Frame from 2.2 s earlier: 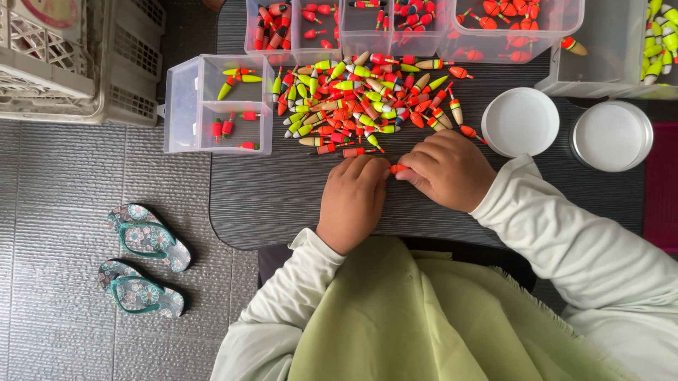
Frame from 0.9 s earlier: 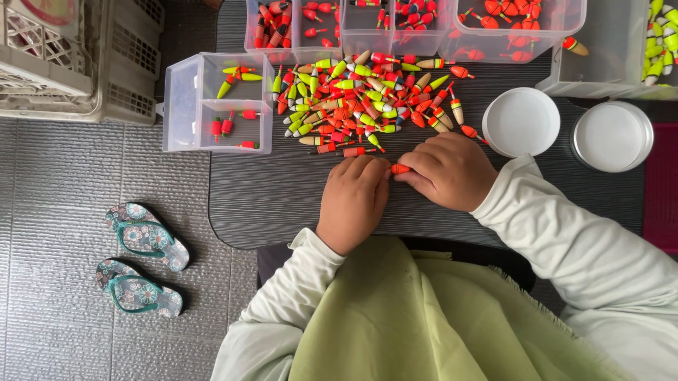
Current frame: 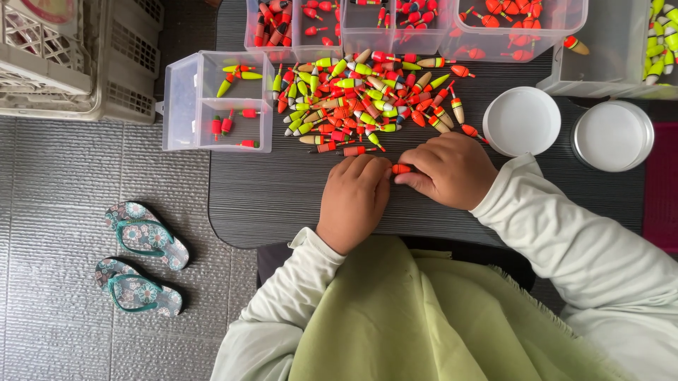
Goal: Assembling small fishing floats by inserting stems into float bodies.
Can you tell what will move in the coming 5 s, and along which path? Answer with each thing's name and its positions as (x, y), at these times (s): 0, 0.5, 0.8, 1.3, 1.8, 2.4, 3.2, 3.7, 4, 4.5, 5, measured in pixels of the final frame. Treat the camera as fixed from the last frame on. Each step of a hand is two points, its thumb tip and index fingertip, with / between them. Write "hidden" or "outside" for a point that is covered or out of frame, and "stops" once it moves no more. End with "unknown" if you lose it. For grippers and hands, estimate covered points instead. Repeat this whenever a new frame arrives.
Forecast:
small orange float: (402, 168) (403, 168) (402, 168) (404, 170) (454, 104) hidden hidden hidden hidden hidden hidden
tan float with orange tip: (439, 124) (439, 124) (439, 124) (439, 124) (439, 124) (440, 128) (405, 166) stops
left hand: (386, 171)/(389, 165) (386, 173)/(390, 165) (386, 173)/(391, 167) (388, 172)/(391, 171) (394, 174)/(392, 146) (396, 176)/(397, 153) (389, 171)/(391, 163) stops
right hand: (398, 175)/(403, 157) (399, 175)/(406, 159) (401, 174)/(404, 155) (399, 176)/(408, 161) (451, 108)/(462, 96) (442, 132)/(452, 124) (407, 165)/(407, 160) (404, 165)/(413, 157) (405, 170)/(410, 154) (404, 169)/(410, 156) (406, 170)/(415, 162)

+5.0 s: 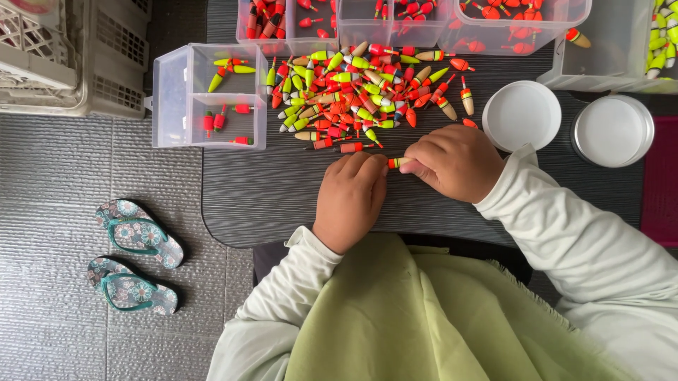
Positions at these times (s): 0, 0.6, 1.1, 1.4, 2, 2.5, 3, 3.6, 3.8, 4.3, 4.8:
tan float with orange tip: (402, 162) (402, 164) (399, 162) (400, 163) (401, 163) (401, 165) (402, 166) (402, 166) (399, 165) (604, 21) (579, 65)
right hand: (402, 164)/(411, 156) (403, 167)/(412, 156) (402, 164)/(405, 151) (402, 166)/(412, 157) (401, 170)/(407, 154) (401, 167)/(411, 158) (402, 171)/(418, 161) (401, 174)/(423, 162) (405, 168)/(419, 161) (601, 48)/(605, 32) (536, 96)/(549, 90)

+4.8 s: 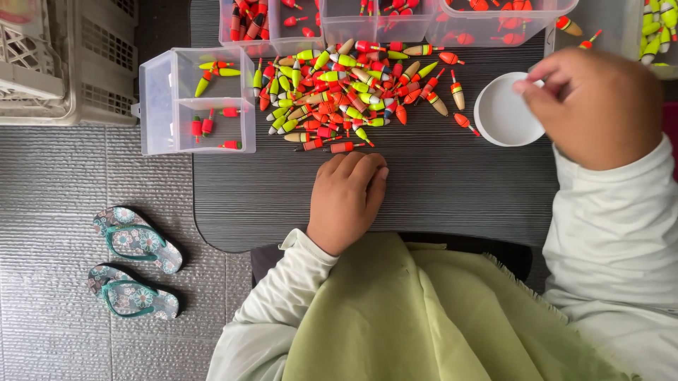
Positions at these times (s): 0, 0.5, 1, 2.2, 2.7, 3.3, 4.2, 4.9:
small orange float: (462, 121) (454, 136) (397, 164) stops
right hand: (530, 83)/(543, 76) (452, 140)/(460, 135) (404, 168)/(398, 158) (394, 161)/(396, 160) (393, 160)/(398, 162) (394, 167)/(392, 156) (393, 163)/(400, 168) (394, 158)/(401, 165)

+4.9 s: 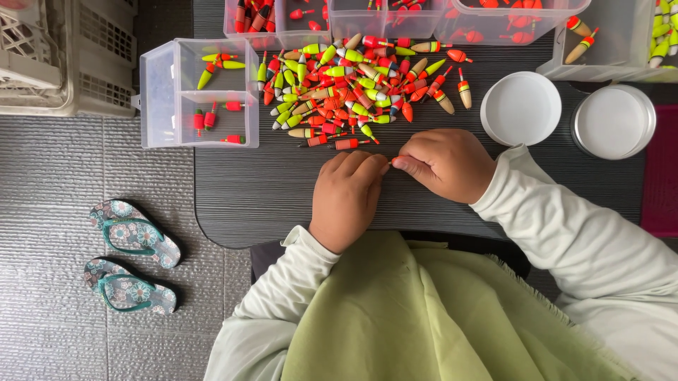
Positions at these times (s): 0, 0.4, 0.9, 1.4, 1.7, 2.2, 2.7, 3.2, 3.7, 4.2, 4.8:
small orange float: (398, 162) (443, 97) hidden hidden hidden hidden hidden hidden hidden hidden hidden
red cylindrical float: (346, 144) (346, 144) (360, 151) (372, 159) (377, 160) (383, 162) (385, 158) (387, 162) stops
left hand: (383, 164)/(386, 160) (382, 162)/(376, 140) (362, 162)/(356, 130) (374, 160)/(376, 131) (383, 162)/(380, 137) (389, 162)/(383, 153) (385, 161)/(381, 151) (391, 166)/(383, 156) (393, 165)/(384, 154) (393, 167)/(386, 158) (390, 165)/(390, 159)
right hand: (398, 155)/(405, 163) (453, 99)/(452, 98) (493, 68)/(481, 48) (390, 159)/(390, 150) (395, 159)/(395, 154) (398, 159)/(397, 159) (400, 153)/(397, 159) (403, 154)/(400, 161) (404, 156)/(405, 164) stops

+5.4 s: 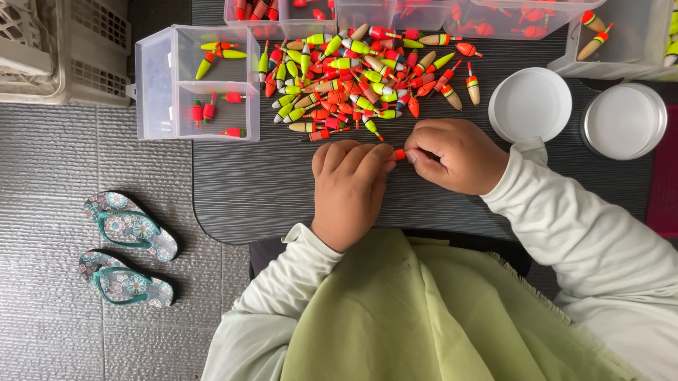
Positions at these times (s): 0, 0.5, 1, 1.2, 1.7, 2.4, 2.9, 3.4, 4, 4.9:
tan float with orange tip: (451, 96) (451, 96) (451, 96) (451, 96) (451, 96) (437, 99) (427, 101) (429, 103) (429, 107) (430, 109)
left hand: (393, 158)/(391, 148) (390, 155)/(388, 146) (395, 159)/(392, 150) (396, 157)/(393, 145) (393, 157)/(391, 144) (360, 56)/(360, 29) (414, 100)/(406, 94) (412, 97)/(407, 96) (412, 99)/(410, 97) (413, 105)/(406, 103)
right hand: (412, 151)/(416, 160) (411, 151)/(412, 158) (409, 149)/(407, 152) (408, 149)/(404, 152) (406, 150)/(404, 147) (445, 88)/(460, 82) (426, 101)/(430, 88) (421, 110)/(439, 94) stops

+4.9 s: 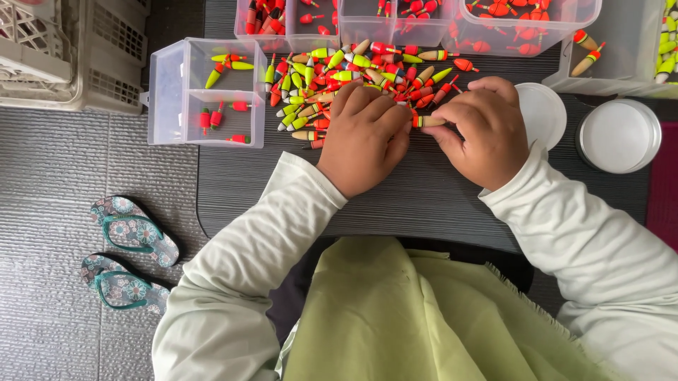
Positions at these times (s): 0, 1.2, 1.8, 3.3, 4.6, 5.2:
tan float with orange tip: (428, 122) (427, 122) (429, 123) (559, 47) (596, 33) (596, 33)
tan float with orange tip: (472, 104) (472, 104) (472, 104) (472, 104) (433, 123) (437, 123)
right hand: (423, 125)/(435, 111) (424, 125)/(435, 110) (423, 129)/(436, 113) (559, 64)/(574, 46) (438, 121)/(444, 120) (427, 130)/(445, 111)

